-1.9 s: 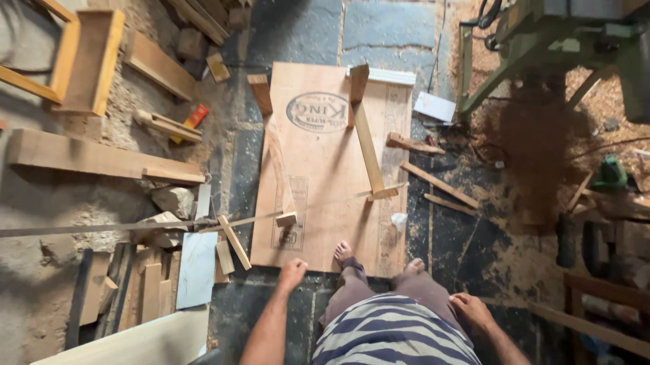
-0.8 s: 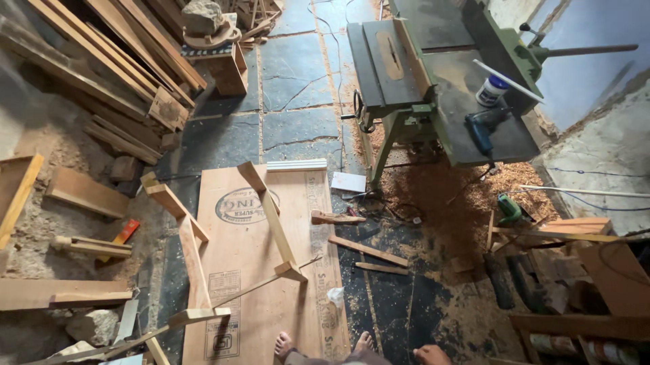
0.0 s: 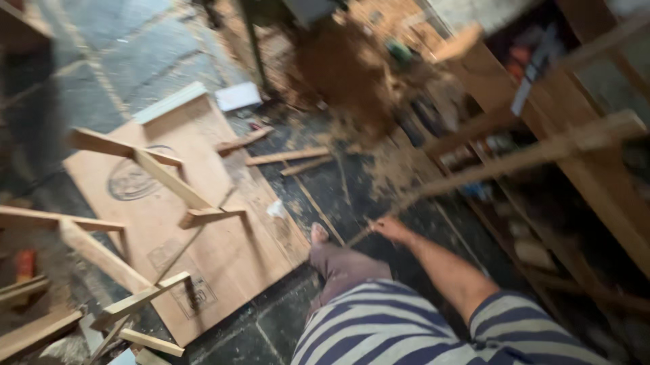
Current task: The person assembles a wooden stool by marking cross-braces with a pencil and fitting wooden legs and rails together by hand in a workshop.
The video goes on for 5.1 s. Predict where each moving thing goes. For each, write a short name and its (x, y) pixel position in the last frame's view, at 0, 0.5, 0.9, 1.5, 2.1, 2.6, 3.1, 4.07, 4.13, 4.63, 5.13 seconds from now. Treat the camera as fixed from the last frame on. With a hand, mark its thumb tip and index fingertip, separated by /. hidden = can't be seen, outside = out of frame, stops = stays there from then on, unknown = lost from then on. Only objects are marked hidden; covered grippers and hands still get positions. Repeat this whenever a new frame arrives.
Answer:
wooden rail: (287, 156) (287, 156) (287, 156) (287, 156) (287, 156) (287, 156) (287, 156) (287, 156) (287, 156) (294, 150) (273, 152)
left hand: (299, 302)/(299, 308) (319, 301)/(318, 307) (332, 311)/(336, 312) (423, 352)/(424, 359) (311, 273)/(313, 276) (197, 205)/(198, 227) (190, 216)/(196, 221) (193, 262)/(194, 268) (190, 262)/(192, 264) (201, 260)/(207, 258) (186, 265)/(192, 264)
right hand: (367, 228)/(371, 229) (462, 286)/(466, 289) (516, 190)/(523, 183) (508, 161)/(507, 152) (361, 186)/(364, 183) (302, 160)/(306, 158) (290, 128)/(294, 124) (294, 152)/(293, 152) (291, 150)/(292, 150) (286, 158)/(284, 146) (274, 157)/(270, 149)

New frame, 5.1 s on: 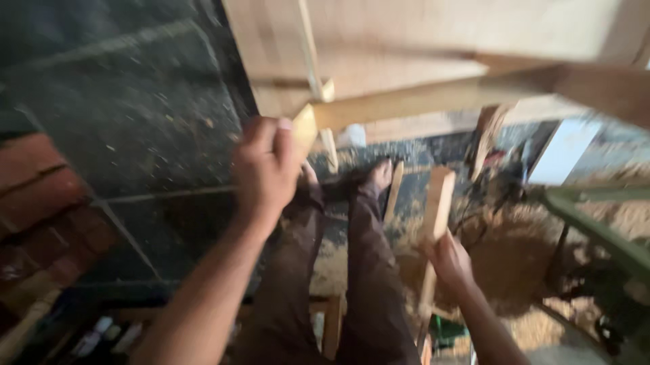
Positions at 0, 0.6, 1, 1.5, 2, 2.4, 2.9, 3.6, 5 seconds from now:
wooden rail: (433, 241) (305, 106) outside outside outside outside outside outside outside
left hand: (286, 122)/(285, 129) (275, 139)/(274, 122) (242, 208)/(243, 144) (259, 193)/(274, 180) (272, 204)/(274, 199) (277, 206)/(277, 195) (293, 188)/(291, 177) (282, 189)/(283, 181) (291, 187)/(288, 178)
right hand: (424, 245)/(440, 241) (291, 173)/(335, 110) (165, 17)/outside (162, 17)/outside (139, 17)/outside (391, 144)/(368, 182) outside outside outside

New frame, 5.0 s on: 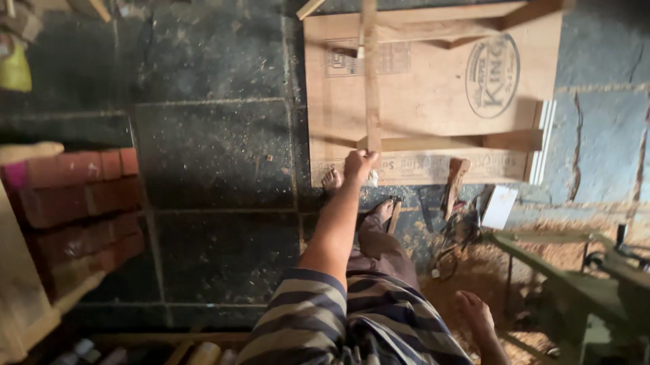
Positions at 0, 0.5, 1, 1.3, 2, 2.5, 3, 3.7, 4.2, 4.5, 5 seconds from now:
wooden rail: (372, 69) (375, 68) (374, 76) (373, 77) (373, 81) (373, 79) (372, 76) (371, 83) (372, 77) (375, 80) (376, 84)
right hand: (455, 289)/(455, 287) (450, 276)/(449, 265) (450, 279)/(451, 277) (451, 281)/(451, 279) (453, 284)/(454, 280) (452, 281)/(455, 278) (449, 284)/(453, 281) (440, 290)/(442, 285) (431, 282)/(433, 280) (432, 276)/(435, 273) (433, 273)/(435, 269)

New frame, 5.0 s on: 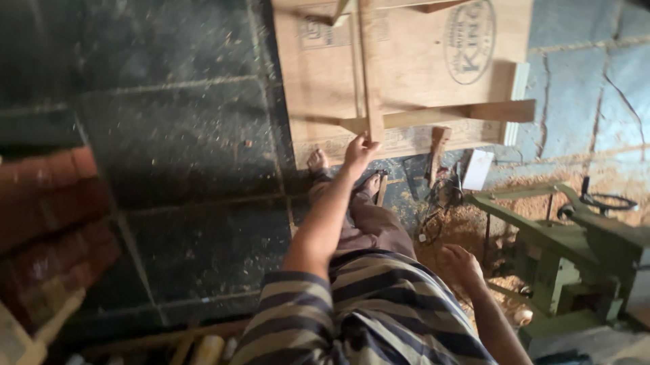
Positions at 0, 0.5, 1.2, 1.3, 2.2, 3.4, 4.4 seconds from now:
wooden rail: (372, 61) (418, 67) (564, 44) (564, 32) (548, 40) (554, 24) (551, 31)
left hand: (380, 144)/(375, 139) (405, 180)/(406, 175) (443, 149)/(437, 144) (445, 149)/(437, 145) (514, 121)/(502, 123) (432, 159)/(424, 158) (435, 152)/(428, 149)
right hand: (443, 249)/(443, 244) (432, 202)/(433, 195) (537, 104)/(547, 91) (539, 93)/(548, 80) (540, 118)/(538, 116) (542, 124)/(533, 116) (555, 122)/(539, 114)

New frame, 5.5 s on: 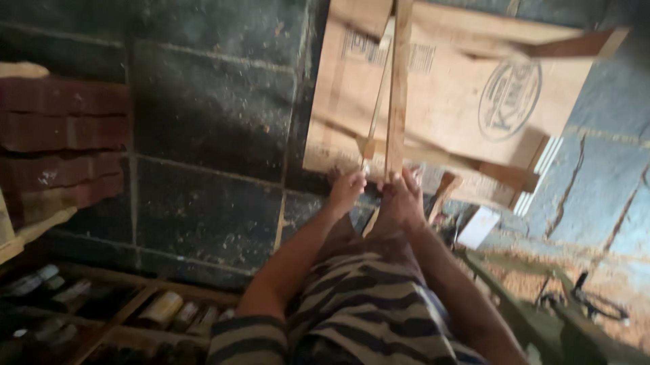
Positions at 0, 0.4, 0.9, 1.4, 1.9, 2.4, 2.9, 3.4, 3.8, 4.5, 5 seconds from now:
wooden rail: (398, 86) (390, 83) (388, 83) (390, 76) (389, 77) (386, 80) (386, 78) (388, 80) (388, 79) (385, 84) (391, 79)
left hand: (362, 180)/(364, 177) (364, 164)/(364, 156) stops
right hand: (396, 174)/(386, 167) (375, 169)/(377, 153) (367, 172)/(365, 157) (367, 123)/(395, 103) (365, 122)/(384, 106) (365, 122)/(391, 98) (363, 121)/(385, 101) (364, 121)/(376, 113) (364, 121)/(381, 107) (364, 121)/(378, 111) (393, 156)/(410, 144)

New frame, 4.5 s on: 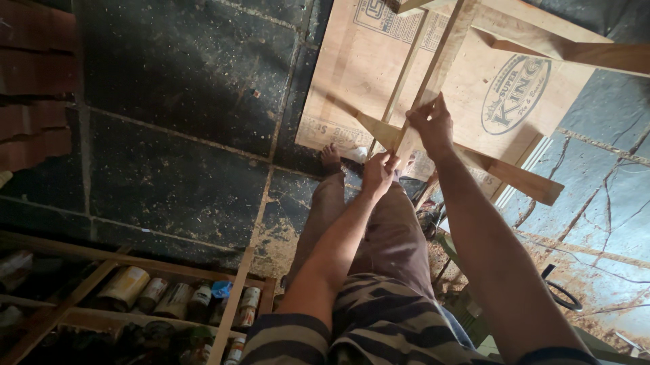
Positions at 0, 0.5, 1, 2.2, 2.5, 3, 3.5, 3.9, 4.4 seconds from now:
wooden rail: (437, 71) (440, 65) (439, 64) (439, 63) (439, 59) (444, 53) (442, 50) (445, 50) (441, 57)
left hand: (397, 158)/(395, 149) (397, 159)/(394, 154) (399, 157)/(395, 155) (399, 158)/(395, 155) (398, 158)/(395, 155) (398, 157)/(395, 153) (397, 157)/(393, 150) (400, 157)/(392, 152) (398, 157)/(392, 163)
right hand: (408, 114)/(424, 103) (430, 155)/(446, 142) (447, 258)/(445, 256) (460, 256)/(459, 251) (456, 261)/(456, 250) (460, 257)/(463, 249) (454, 259)/(459, 252) (452, 257)/(459, 249) (451, 263)/(456, 253)

